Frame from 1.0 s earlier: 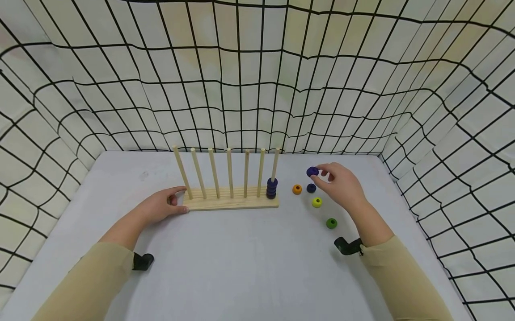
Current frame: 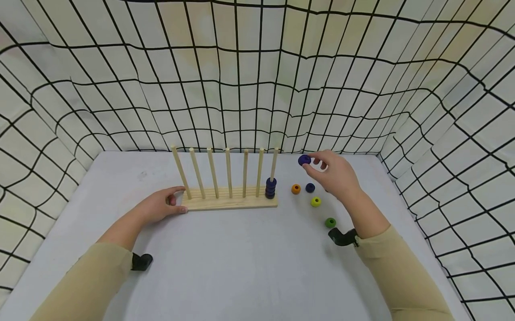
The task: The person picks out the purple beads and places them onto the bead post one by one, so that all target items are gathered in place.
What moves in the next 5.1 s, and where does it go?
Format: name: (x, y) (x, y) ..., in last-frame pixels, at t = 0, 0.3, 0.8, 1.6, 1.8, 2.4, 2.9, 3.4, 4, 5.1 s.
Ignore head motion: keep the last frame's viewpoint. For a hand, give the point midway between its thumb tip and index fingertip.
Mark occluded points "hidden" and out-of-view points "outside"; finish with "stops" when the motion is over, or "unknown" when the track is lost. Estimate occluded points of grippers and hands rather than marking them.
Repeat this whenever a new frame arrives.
purple bead: (304, 160) (301, 155) (297, 150) (280, 143) (279, 144) (278, 144) (277, 146) (276, 149) (276, 150) (272, 178)
right hand: (295, 161) (294, 158) (288, 152) (272, 146) (270, 146) (270, 146) (269, 149) stops

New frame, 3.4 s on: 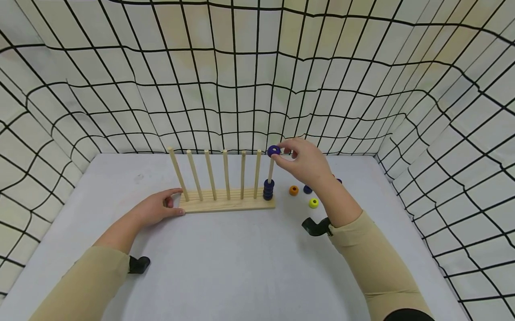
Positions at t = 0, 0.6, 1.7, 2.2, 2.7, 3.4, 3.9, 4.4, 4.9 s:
purple bead: (274, 151) (274, 152) (270, 179) stops
right hand: (265, 154) (266, 155) (268, 153) (275, 154) (284, 157) (301, 166) (313, 172) (321, 177) (327, 180)

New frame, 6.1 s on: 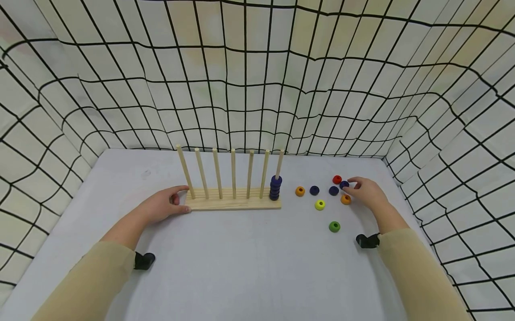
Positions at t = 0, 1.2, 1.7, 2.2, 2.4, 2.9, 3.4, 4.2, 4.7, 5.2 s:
purple bead: (344, 185) (346, 183) (346, 183) (348, 183) (347, 184) (343, 183) (338, 181) (327, 177) (319, 176) (311, 171)
right hand: (335, 186) (335, 186) (336, 185) (338, 185) (337, 185) (333, 185) (328, 183) (317, 179) (309, 179) (300, 174)

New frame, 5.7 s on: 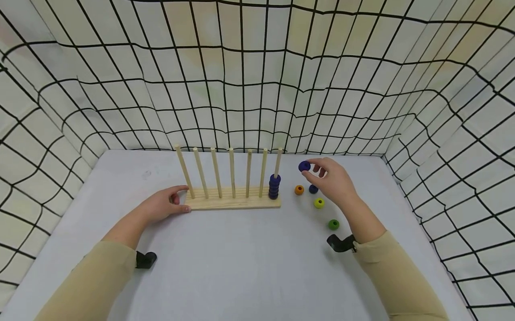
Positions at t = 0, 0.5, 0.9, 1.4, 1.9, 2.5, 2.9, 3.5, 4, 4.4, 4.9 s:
purple bead: (304, 166) (299, 161) (295, 156) (292, 150) (287, 145) (283, 147) (282, 146) (280, 150) (281, 150) (281, 150) (276, 173)
right hand: (294, 168) (289, 162) (286, 158) (283, 152) (278, 147) (274, 148) stops

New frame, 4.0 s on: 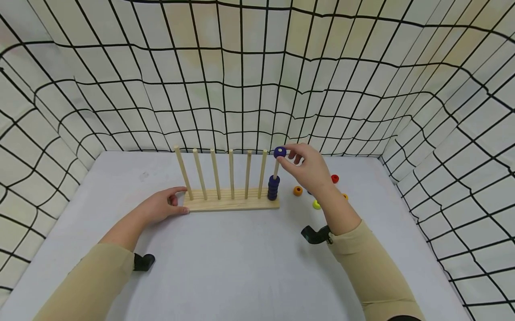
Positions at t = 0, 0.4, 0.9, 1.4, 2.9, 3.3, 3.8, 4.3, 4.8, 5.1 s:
purple bead: (280, 152) (280, 152) (275, 175) stops
right hand: (270, 154) (270, 153) (272, 153) (277, 152) (300, 167) (309, 173) (316, 180) (322, 186) stops

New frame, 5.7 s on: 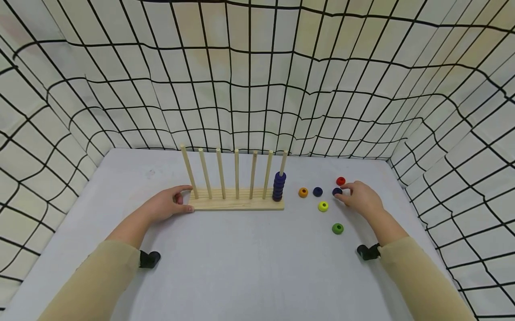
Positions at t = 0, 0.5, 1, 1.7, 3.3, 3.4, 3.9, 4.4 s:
purple bead: (337, 192) (337, 192) (337, 191) (339, 189) (326, 184) (324, 184) (320, 184) (313, 182)
right hand: (328, 193) (328, 194) (328, 194) (329, 192) (317, 187) (316, 186) (311, 186) (305, 184)

